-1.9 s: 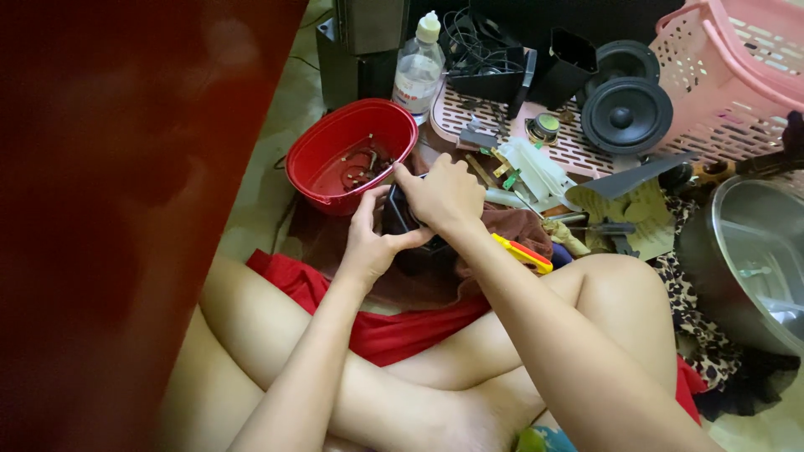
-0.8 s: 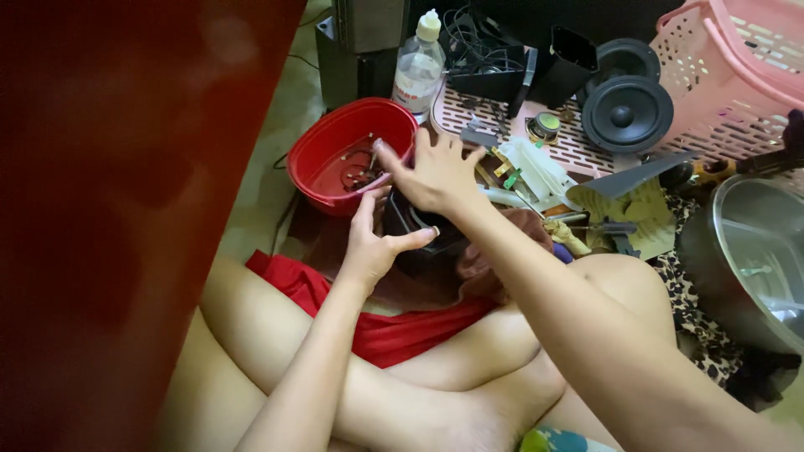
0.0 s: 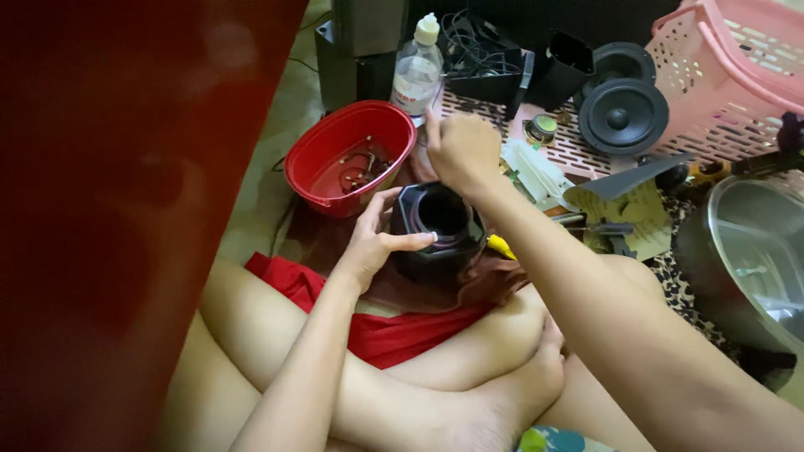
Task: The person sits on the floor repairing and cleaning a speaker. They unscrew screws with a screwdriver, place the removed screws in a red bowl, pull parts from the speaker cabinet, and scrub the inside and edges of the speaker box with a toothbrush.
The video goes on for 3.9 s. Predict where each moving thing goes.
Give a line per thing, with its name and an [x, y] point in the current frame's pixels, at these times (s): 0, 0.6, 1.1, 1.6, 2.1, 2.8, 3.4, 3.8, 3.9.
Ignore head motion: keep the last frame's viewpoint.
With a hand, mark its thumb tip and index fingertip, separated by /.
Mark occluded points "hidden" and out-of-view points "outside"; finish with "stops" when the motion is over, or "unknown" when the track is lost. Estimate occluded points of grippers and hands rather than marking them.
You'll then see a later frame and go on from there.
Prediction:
black speaker box with round hole: [437, 230] [434, 227] [435, 227] [439, 225] [425, 222] [419, 222] [444, 225] [457, 225] [473, 221]
left hand: [430, 241]/[408, 192] [431, 239]/[408, 191] [433, 239]/[409, 192] [453, 285]/[411, 183] [444, 276]/[405, 187] [446, 274]/[403, 194] [456, 277]/[412, 193] [473, 235]/[422, 177] [510, 254]/[456, 167]
right hand: [426, 111]/[443, 144] [427, 129]/[441, 162] [439, 107]/[453, 140] [442, 178]/[465, 196] [423, 225]/[441, 229] [398, 198]/[441, 166] [489, 167]/[505, 166] [513, 257]/[523, 243] [520, 253]/[529, 235]

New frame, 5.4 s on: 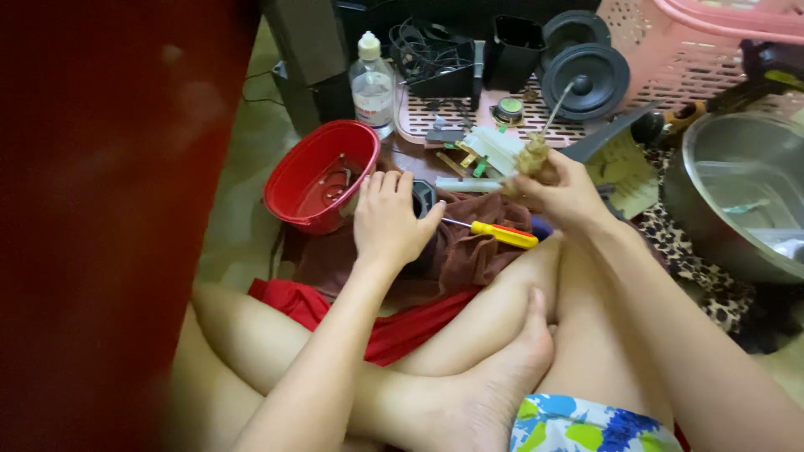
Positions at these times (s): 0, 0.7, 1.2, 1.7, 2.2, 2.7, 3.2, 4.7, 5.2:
black speaker box with round hole: [423, 207] [422, 208] [394, 222] [393, 221] [389, 218] [388, 228] [379, 226] [396, 231] [396, 229]
screwdriver with tape-wrapped handle: [533, 156] [435, 138] [431, 141] [427, 142] [419, 145] [440, 147] [436, 168] [426, 147] [419, 145]
left hand: [441, 208]/[409, 179] [438, 211]/[405, 179] [446, 260]/[344, 210] [432, 252]/[352, 213] [443, 248]/[341, 204] [390, 275]/[362, 186] [403, 269]/[336, 190] [408, 278]/[360, 189] [409, 273]/[354, 186]
right hand: [512, 175]/[517, 159] [418, 157]/[428, 136] [412, 161]/[422, 137] [412, 163]/[418, 139] [404, 168]/[411, 143] [410, 170]/[422, 138] [418, 175]/[434, 160] [406, 159]/[426, 142] [397, 158]/[420, 142]

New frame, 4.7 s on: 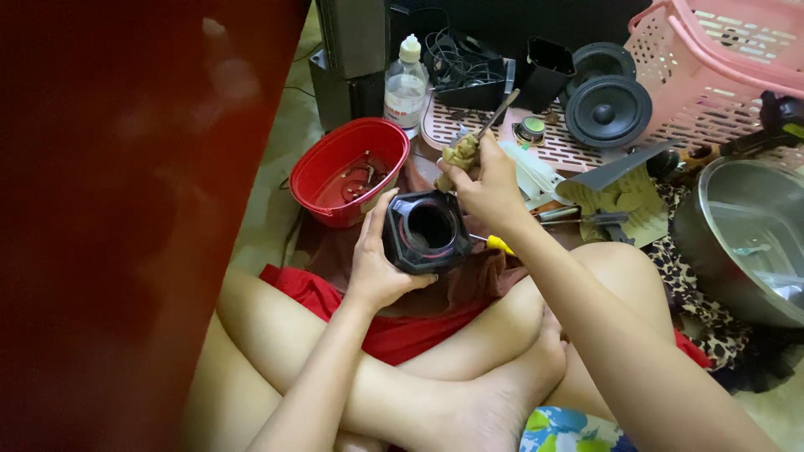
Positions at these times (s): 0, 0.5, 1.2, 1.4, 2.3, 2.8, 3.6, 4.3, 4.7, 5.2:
black speaker box with round hole: [426, 232] [427, 230] [412, 244] [413, 245] [413, 244] [413, 244] [413, 244] [413, 244] [410, 245] [420, 233]
screwdriver with tape-wrapped handle: [461, 153] [456, 150] [398, 163] [398, 160] [398, 161] [401, 159] [400, 163] [398, 166] [394, 176] [391, 194]
right hand: [441, 163]/[462, 149] [433, 161]/[457, 148] [381, 178]/[391, 125] [382, 176]/[390, 121] [382, 181]/[389, 132] [386, 179]/[392, 130] [387, 183]/[391, 135] [385, 188]/[385, 139] [378, 195]/[380, 145] [375, 210]/[376, 162]

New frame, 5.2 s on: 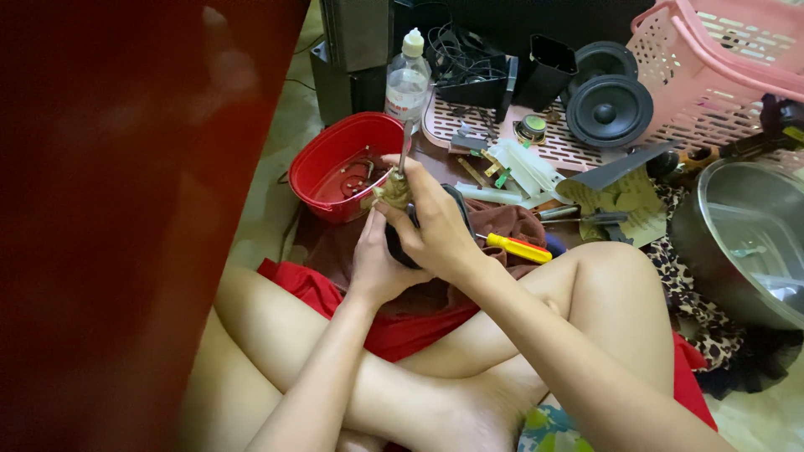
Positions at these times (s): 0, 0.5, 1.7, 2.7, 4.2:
black speaker box with round hole: [421, 230] [423, 229] [386, 228] [309, 126] [317, 150]
red oval plastic bowl: [345, 166] [345, 166] [349, 162] [448, 153] [411, 139]
screwdriver with tape-wrapped handle: [394, 190] [470, 154] [463, 236] stops
left hand: [434, 271]/[396, 197] [435, 275]/[392, 194] [407, 266]/[337, 202] [352, 152]/[290, 134] [356, 190]/[292, 156]
right hand: [377, 206]/[380, 156] [446, 165]/[475, 127] [389, 187]/[385, 176] [481, 183]/[480, 167] [454, 155]/[443, 143]

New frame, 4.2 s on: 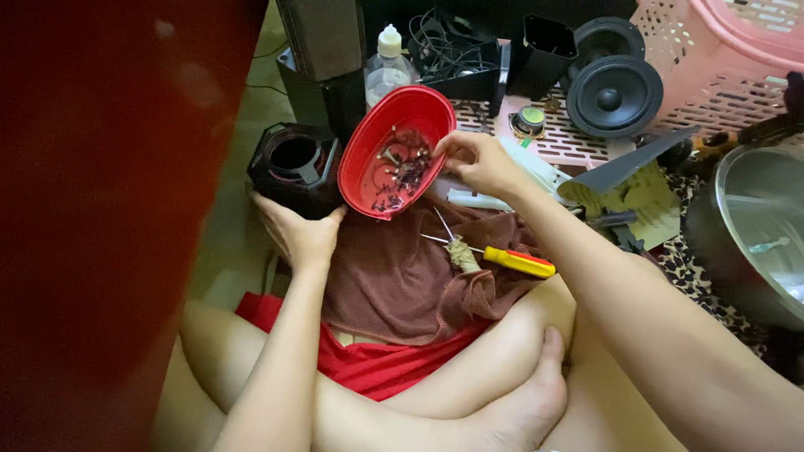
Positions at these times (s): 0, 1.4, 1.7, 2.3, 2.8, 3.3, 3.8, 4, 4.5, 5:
open black octagonal speaker shell: [541, 55] [541, 55] [541, 55] [541, 55] [542, 50] [545, 53] [562, 53] [537, 85] [426, 243] [404, 282]
left hand: [338, 214]/[263, 185] [402, 243]/[392, 261] [383, 230]/[373, 243] [385, 232]/[379, 246] [384, 238]/[378, 251] [382, 238]/[378, 252] [384, 238]/[378, 251] [379, 234]/[373, 247] [346, 259]/[338, 261] [306, 240]/[337, 239]
right hand: [444, 167]/[431, 155] [522, 244]/[527, 224] [526, 197]/[528, 182] [541, 88]/[559, 36] [542, 74]/[553, 59] [544, 75]/[551, 67] [563, 92]/[563, 86] [552, 124]/[547, 124] [463, 292]/[466, 288] [438, 314]/[432, 317]

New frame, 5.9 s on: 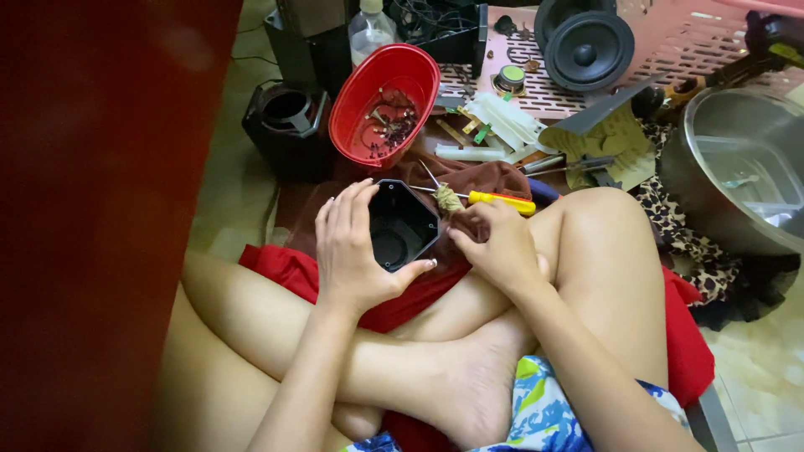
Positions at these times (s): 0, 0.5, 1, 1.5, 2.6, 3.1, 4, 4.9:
open black octagonal speaker shell: [397, 226] [370, 209] [488, 148] [580, 119] [452, 181] [390, 223] [378, 221] [380, 222]
teal and white toothbrush: [741, 181] [741, 181] hidden hidden [751, 111] [420, 221] [396, 226] [392, 224]
left hand: [431, 270]/[378, 188] [396, 244]/[335, 184] [516, 181]/[466, 113] [589, 165]/[567, 81] [469, 221]/[426, 145] [408, 268]/[363, 184] [413, 271]/[350, 186] [413, 272]/[356, 187]
right hand: [449, 236]/[461, 219] [436, 272]/[438, 280] [642, 164]/[643, 156] [709, 188]/[722, 197] [765, 140]/[744, 166] [483, 216]/[502, 230] [400, 214]/[400, 219] [406, 220]/[414, 219]

